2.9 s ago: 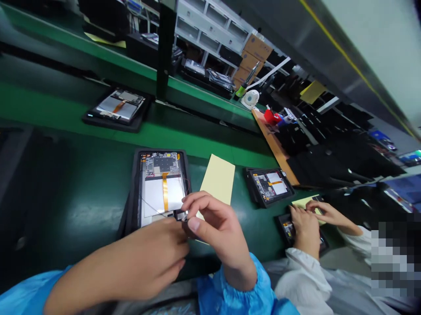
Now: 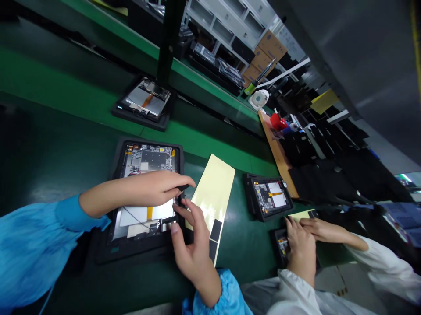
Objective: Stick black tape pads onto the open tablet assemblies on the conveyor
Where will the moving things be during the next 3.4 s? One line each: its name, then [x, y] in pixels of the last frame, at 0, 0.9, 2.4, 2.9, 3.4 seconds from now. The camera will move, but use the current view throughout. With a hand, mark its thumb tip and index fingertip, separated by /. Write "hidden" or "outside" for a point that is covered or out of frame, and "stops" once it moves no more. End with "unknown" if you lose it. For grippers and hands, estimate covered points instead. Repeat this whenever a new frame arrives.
black tape pad: [184, 187] [184, 175] [185, 173] hidden hidden
left hand: [179, 189]/[194, 187] [177, 175]/[191, 175] [176, 175]/[191, 176] [179, 175]/[190, 177] [179, 177]/[188, 177]
right hand: [174, 226]/[185, 198] [175, 192]/[176, 187] [175, 186]/[180, 186] [171, 189]/[177, 191] [170, 186]/[176, 187]

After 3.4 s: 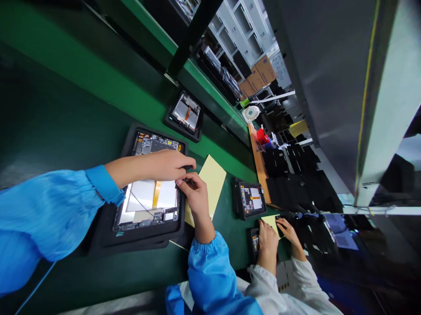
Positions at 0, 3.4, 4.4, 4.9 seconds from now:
open tablet assembly in black tray: [186, 114] [201, 143] [164, 180] [164, 180]
left hand: [181, 171]/[189, 173] [121, 115]/[131, 115] [155, 187]/[168, 172] [136, 191]/[153, 174]
right hand: [174, 179]/[178, 180] [217, 145]/[213, 146] [164, 225]/[162, 229] [149, 214]/[142, 217]

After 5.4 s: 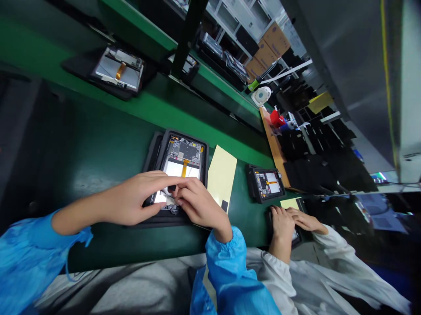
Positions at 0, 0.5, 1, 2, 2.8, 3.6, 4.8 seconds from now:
left hand: [165, 196]/[192, 178] [162, 198]/[193, 188] [163, 196]/[186, 182] [156, 197]/[182, 196] [176, 207]/[210, 196] [171, 196]/[201, 190] [173, 204]/[197, 191]
right hand: [176, 199]/[175, 206] [183, 199]/[177, 201] [191, 208]/[196, 204] [200, 198]/[202, 203] [191, 204]/[195, 205] [187, 199]/[189, 200] [191, 200]/[190, 199]

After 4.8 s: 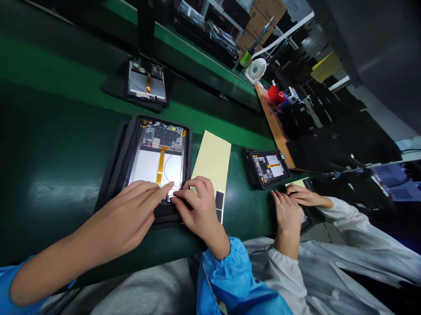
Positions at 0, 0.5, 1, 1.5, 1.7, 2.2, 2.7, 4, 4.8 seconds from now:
left hand: [148, 204]/[176, 185] [155, 194]/[179, 175] [157, 189]/[180, 173] [160, 190]/[178, 173] [159, 192]/[178, 174] [159, 192]/[179, 176] [158, 191]/[177, 175] [168, 188]/[190, 188] [158, 196]/[188, 195]
right hand: [174, 196]/[172, 195] [175, 190]/[172, 184] [166, 189]/[165, 194] [195, 198]/[183, 191] [188, 202]/[179, 195] [189, 203]/[177, 193] [186, 203]/[176, 194] [178, 200]/[174, 196] [182, 200]/[175, 194]

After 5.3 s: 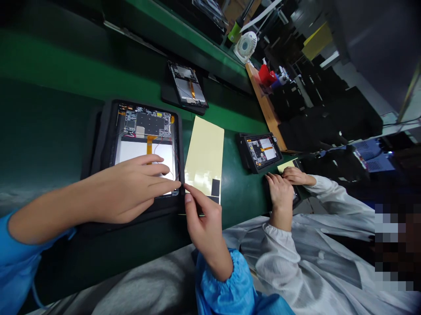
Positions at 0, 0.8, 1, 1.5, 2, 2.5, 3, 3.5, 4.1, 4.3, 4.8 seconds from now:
small black tape piece: hidden hidden hidden hidden hidden hidden hidden [147, 192] [208, 146] [191, 163] hidden
right hand: [187, 195]/[178, 183] [183, 193]/[173, 182] [183, 192]/[174, 183] [183, 193]/[174, 184] [184, 193]/[175, 183] [181, 188]/[171, 182] [168, 187]/[159, 177] [149, 190]/[150, 198] [198, 171]/[206, 150] [188, 185]/[189, 166] [177, 205]/[176, 182]

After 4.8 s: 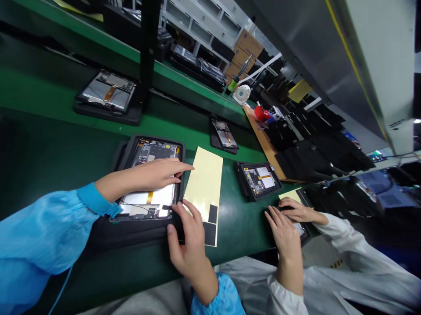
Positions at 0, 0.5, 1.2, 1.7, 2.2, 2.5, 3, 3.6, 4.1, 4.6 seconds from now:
left hand: [177, 176]/[191, 170] [174, 169]/[186, 165] [176, 185]/[188, 187] [167, 187]/[185, 193] [170, 184]/[179, 192] [172, 173]/[181, 179] [172, 172]/[185, 173] [172, 171]/[189, 167] [174, 170]/[189, 167] [174, 168]/[189, 163]
right hand: [172, 227]/[174, 203] [169, 229]/[172, 201] [169, 229]/[172, 202] [168, 229]/[172, 201] [168, 229]/[170, 204] [170, 228]/[170, 204] [175, 186]/[175, 183] [177, 182]/[177, 181] [176, 179]/[176, 179] [179, 176]/[181, 167]

